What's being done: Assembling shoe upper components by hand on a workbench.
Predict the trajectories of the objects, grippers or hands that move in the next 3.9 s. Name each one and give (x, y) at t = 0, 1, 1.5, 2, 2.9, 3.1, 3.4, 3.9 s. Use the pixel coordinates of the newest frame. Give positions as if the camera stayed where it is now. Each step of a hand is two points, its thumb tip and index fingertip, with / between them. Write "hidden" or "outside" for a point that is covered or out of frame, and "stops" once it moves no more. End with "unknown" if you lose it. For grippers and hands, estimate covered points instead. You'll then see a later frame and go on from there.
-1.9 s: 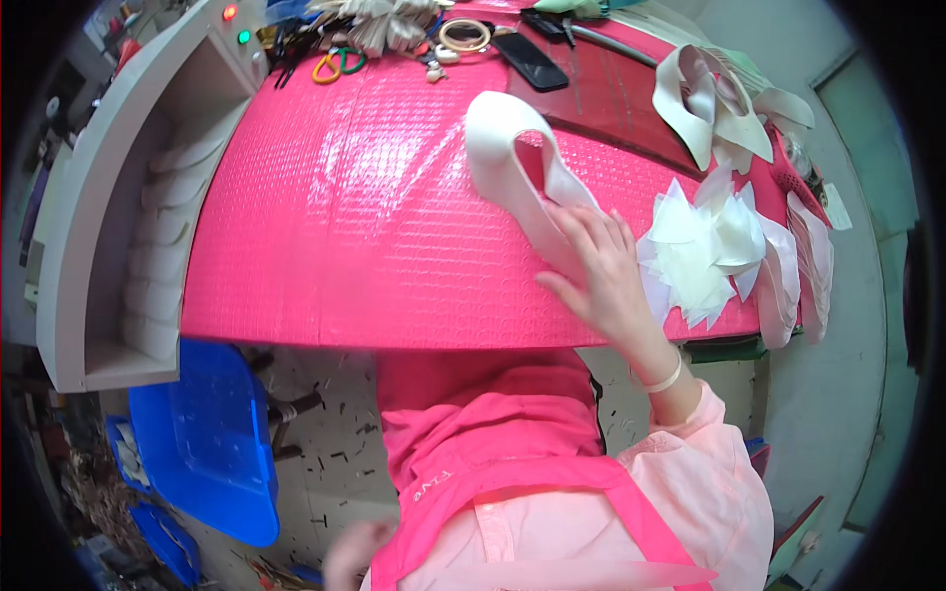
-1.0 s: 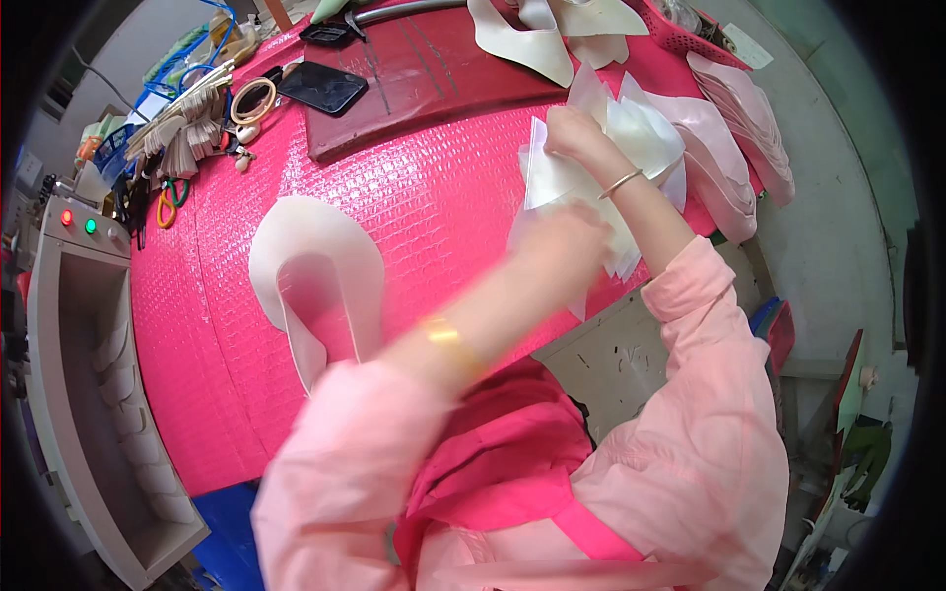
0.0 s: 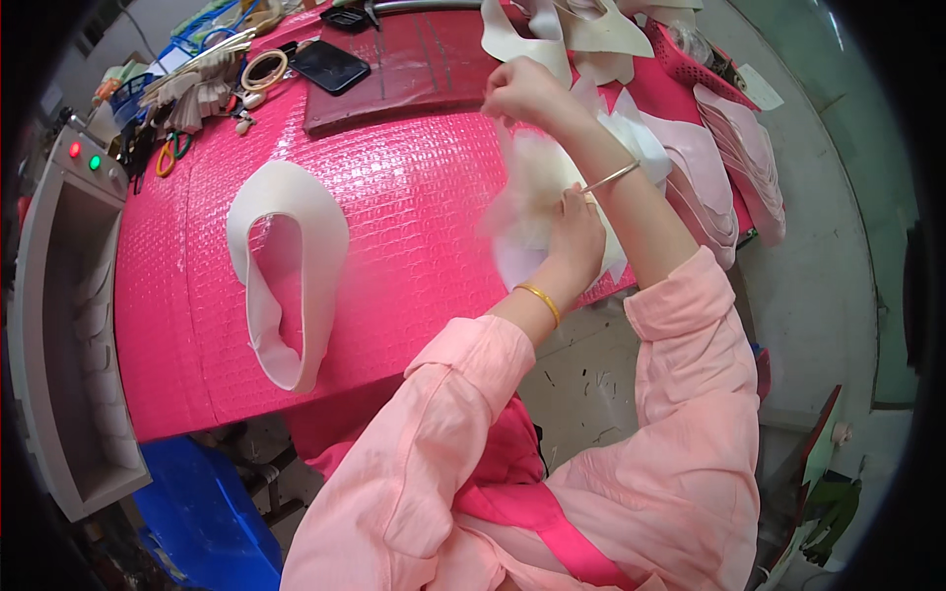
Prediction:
white shoe upper with pale pink lining: (287, 269) (287, 269) (297, 373) (295, 380) (311, 392) (300, 391) (280, 400) (239, 306)
translucent triangular toe stiffener: (517, 170) (309, 138) (301, 297) (265, 321) (269, 320) (261, 329) (237, 337) (190, 251)
left hand: (583, 231)/(583, 199) (179, 228)/(192, 221) (282, 358)/(254, 328) (252, 343)/(263, 358) (289, 395)/(288, 360) (260, 414)/(257, 383) (214, 400)/(199, 374) (171, 403)/(172, 390)
right hand: (489, 109)/(482, 110) (358, 128)/(343, 147) (329, 281)/(323, 297) (293, 296)/(281, 287) (321, 361)/(293, 331) (329, 341)/(307, 322) (291, 354)/(261, 337) (243, 220)/(211, 227)

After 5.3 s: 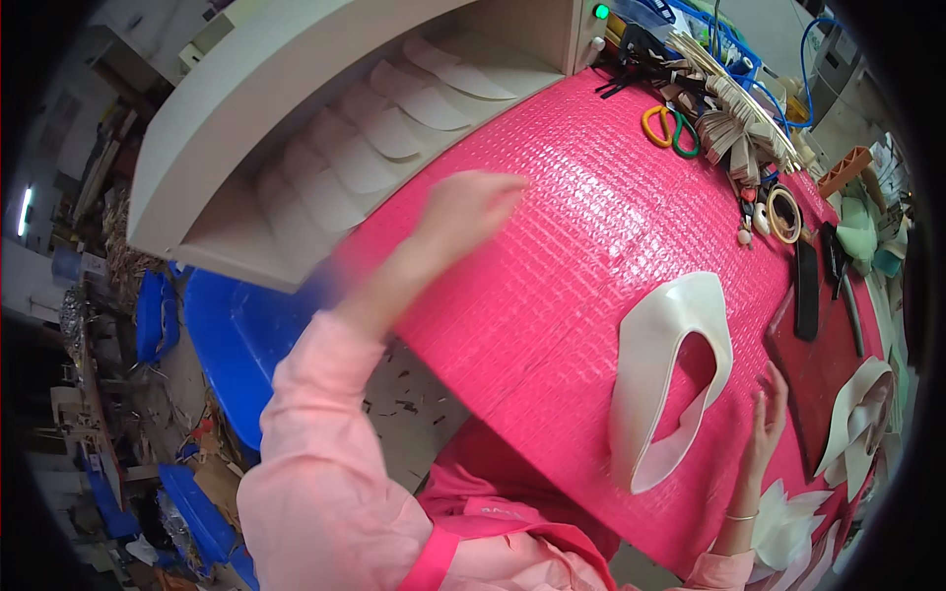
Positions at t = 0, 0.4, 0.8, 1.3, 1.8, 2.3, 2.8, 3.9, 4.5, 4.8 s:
white shoe upper with pale pink lining: (668, 377) (668, 377) (668, 377) (668, 377) (668, 377) (668, 377) (668, 377) (753, 418) (765, 404) (765, 412)
white curved heel stiffener: (346, 151) (346, 151) (340, 143) (326, 141) (340, 144) (468, 283) (703, 529) (781, 520) (797, 470) (807, 455)
left hand: (516, 196)/(523, 182) (377, 178)/(381, 169) (378, 170)/(380, 160) (353, 117)/(344, 117) (337, 118)/(336, 112) (426, 357)/(464, 305) (614, 497)/(664, 476) (705, 520)/(746, 498) (867, 396)/(850, 387) (879, 362)/(866, 376)
right hand: (761, 392)/(770, 366) (751, 457)/(758, 434) (730, 481)/(728, 469) (714, 483)/(711, 468) (545, 486)/(526, 467) (594, 231)/(467, 275) (708, 537)/(714, 500) (777, 520)/(843, 471) (735, 522)/(827, 482) (752, 498)/(824, 475)

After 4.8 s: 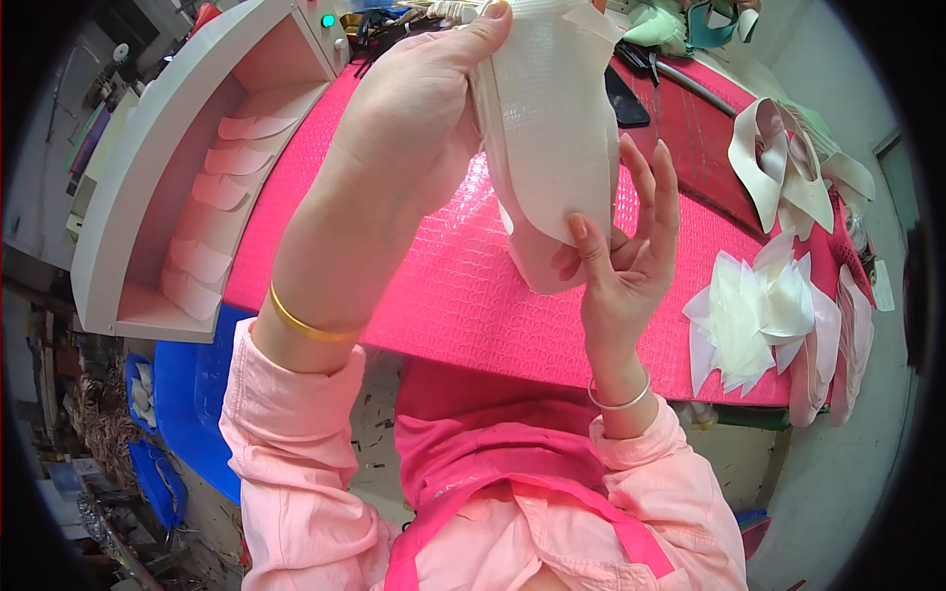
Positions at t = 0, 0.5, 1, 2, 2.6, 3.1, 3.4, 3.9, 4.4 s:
white shoe upper with pale pink lining: (547, 163) (544, 134) (552, 171) (543, 197) (539, 217) (563, 210) (574, 218) (505, 178) (508, 192)
translucent triangular toe stiffener: hidden hidden (576, 109) (561, 116) (537, 124) (525, 144) hidden hidden hidden
white curved heel stiffener: (550, 126) (553, 135) (580, 244) (558, 237) (547, 281) (574, 245) (578, 241) (504, 190) (504, 194)
left hand: (483, 6)/(534, 31) (566, 50)/(563, 39) (526, 262)/(540, 238) (534, 305)/(540, 279) (554, 258)/(548, 210) (548, 302)/(546, 287) (548, 295)/(558, 281) (478, 160)/(498, 162) (447, 146)/(487, 156)
right hand: (576, 221)/(658, 148) (567, 184)/(588, 148) (614, 222)/(632, 205) (584, 158)/(579, 145) (546, 203)/(578, 169) (613, 151)/(603, 159) (619, 123)/(606, 154) (549, 178)/(529, 177) (543, 223)/(522, 230)

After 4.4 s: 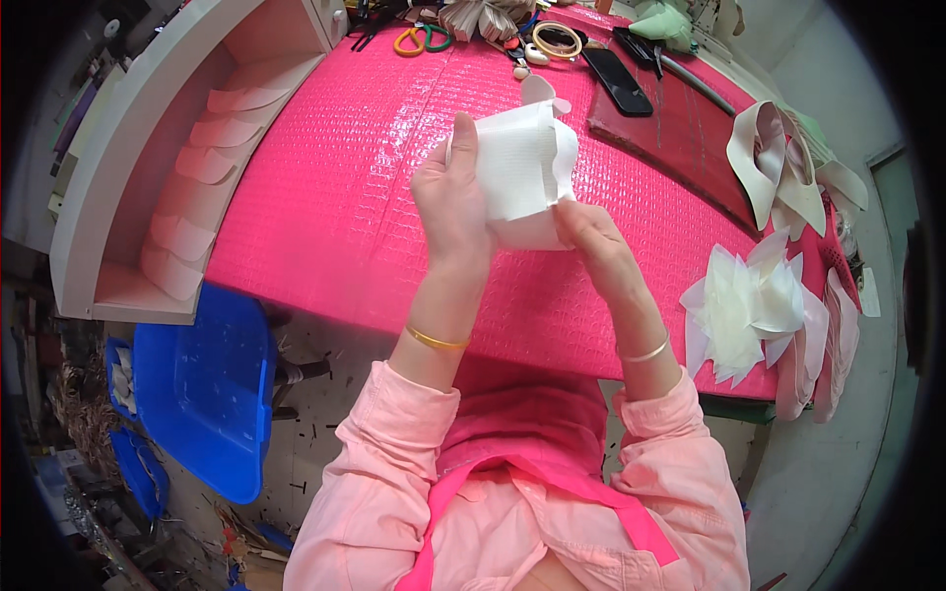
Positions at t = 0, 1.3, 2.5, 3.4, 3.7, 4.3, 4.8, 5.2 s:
white shoe upper with pale pink lining: (514, 170) (508, 175) (429, 151) (521, 131) (548, 173) (522, 171) (509, 171) (507, 196)
translucent triangular toe stiffener: hidden (455, 125) hidden hidden hidden hidden hidden (409, 161)
white curved heel stiffener: (514, 170) (557, 224) (414, 148) hidden hidden hidden hidden hidden
left hand: (459, 117)/(498, 131) (554, 254)/(546, 225) (417, 184)/(363, 162) (370, 49)/(493, 31) (526, 109)/(524, 94) (496, 218)/(533, 204) (476, 229)/(522, 199) (481, 247)/(501, 233)
right hand: (555, 202)/(530, 209) (598, 175)/(565, 174) (422, 198)/(423, 174) (572, 91)/(585, 79) (624, 17)/(592, 34) (562, 101)/(559, 118) (537, 76)/(549, 92) (575, 171)/(615, 156)

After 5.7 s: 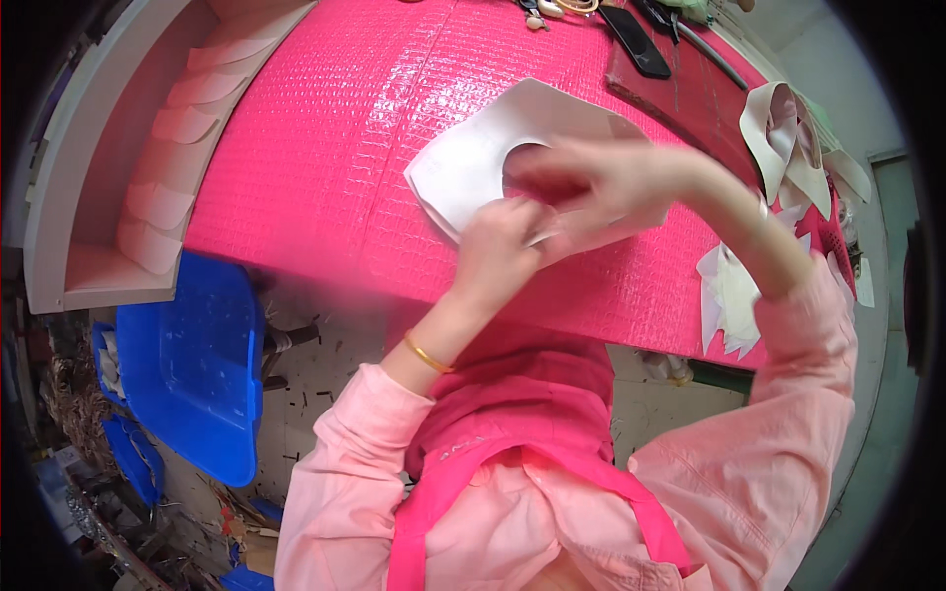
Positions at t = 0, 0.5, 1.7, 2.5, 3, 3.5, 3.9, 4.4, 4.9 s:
white shoe upper with pale pink lining: (517, 160) (524, 167) (479, 175) (475, 182) (486, 183) (491, 177) (490, 160) (574, 136) (559, 134)
translucent triangular toe stiffener: (451, 174) (450, 153) (407, 191) (412, 188) (423, 180) (423, 162) (434, 133) hidden hidden
left hand: (547, 232)/(549, 212) (543, 209)/(545, 192) (514, 198)/(495, 195) (539, 237)/(539, 209) (554, 239)/(554, 209) (577, 227)/(580, 201) (592, 219)/(592, 189) (606, 208)/(601, 195) (602, 214)/(596, 189)
right hand: (578, 222)/(539, 170) (618, 192)/(617, 188) (554, 202)/(561, 190) (549, 198)/(561, 185) (561, 183)/(558, 169) (586, 184)/(590, 172) (596, 181)/(600, 172) (625, 160)/(604, 132) (619, 159)/(619, 144)

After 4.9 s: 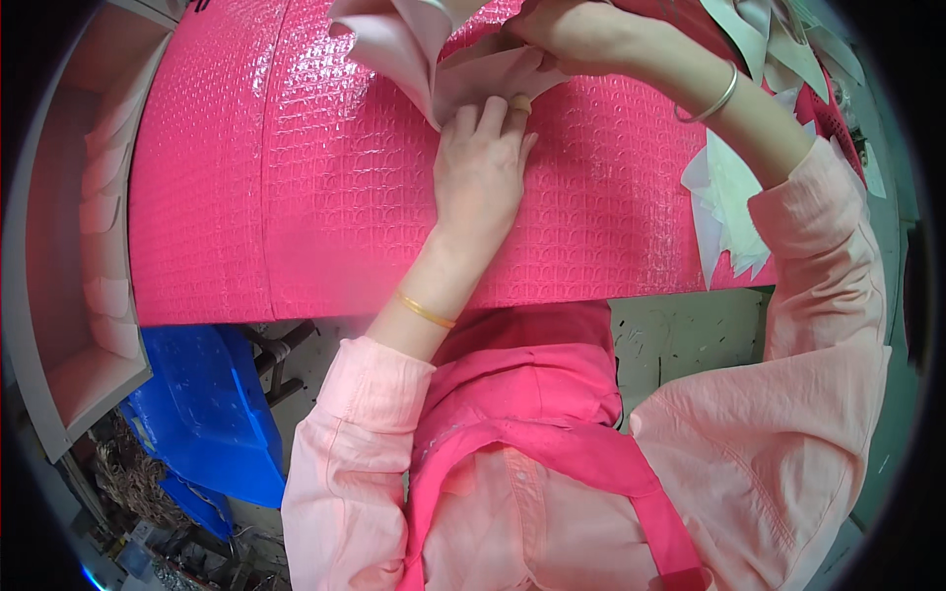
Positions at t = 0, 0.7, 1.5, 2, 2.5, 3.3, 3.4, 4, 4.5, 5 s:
white shoe upper with pale pink lining: (451, 59) (539, 7) (437, 89) (413, 99) (397, 121) (414, 120) (410, 116) (407, 123) (422, 129) (417, 133)
left hand: (534, 140)/(518, 111) (548, 97)/(540, 91) (415, 239)/(412, 234) (419, 237)/(418, 236) (415, 238)/(416, 230) (452, 228)/(454, 185) (452, 217)/(456, 176) (433, 250)/(429, 215) (449, 246)/(440, 206) (478, 231)/(456, 191)
right hand: (544, 64)/(538, 45) (582, 29)/(569, 11) (511, 170)/(499, 136) (456, 179)/(436, 136) (438, 171)/(431, 144) (479, 143)/(458, 120) (484, 151)/(462, 126) (443, 184)/(419, 144) (445, 161)/(431, 143) (470, 153)/(459, 134)

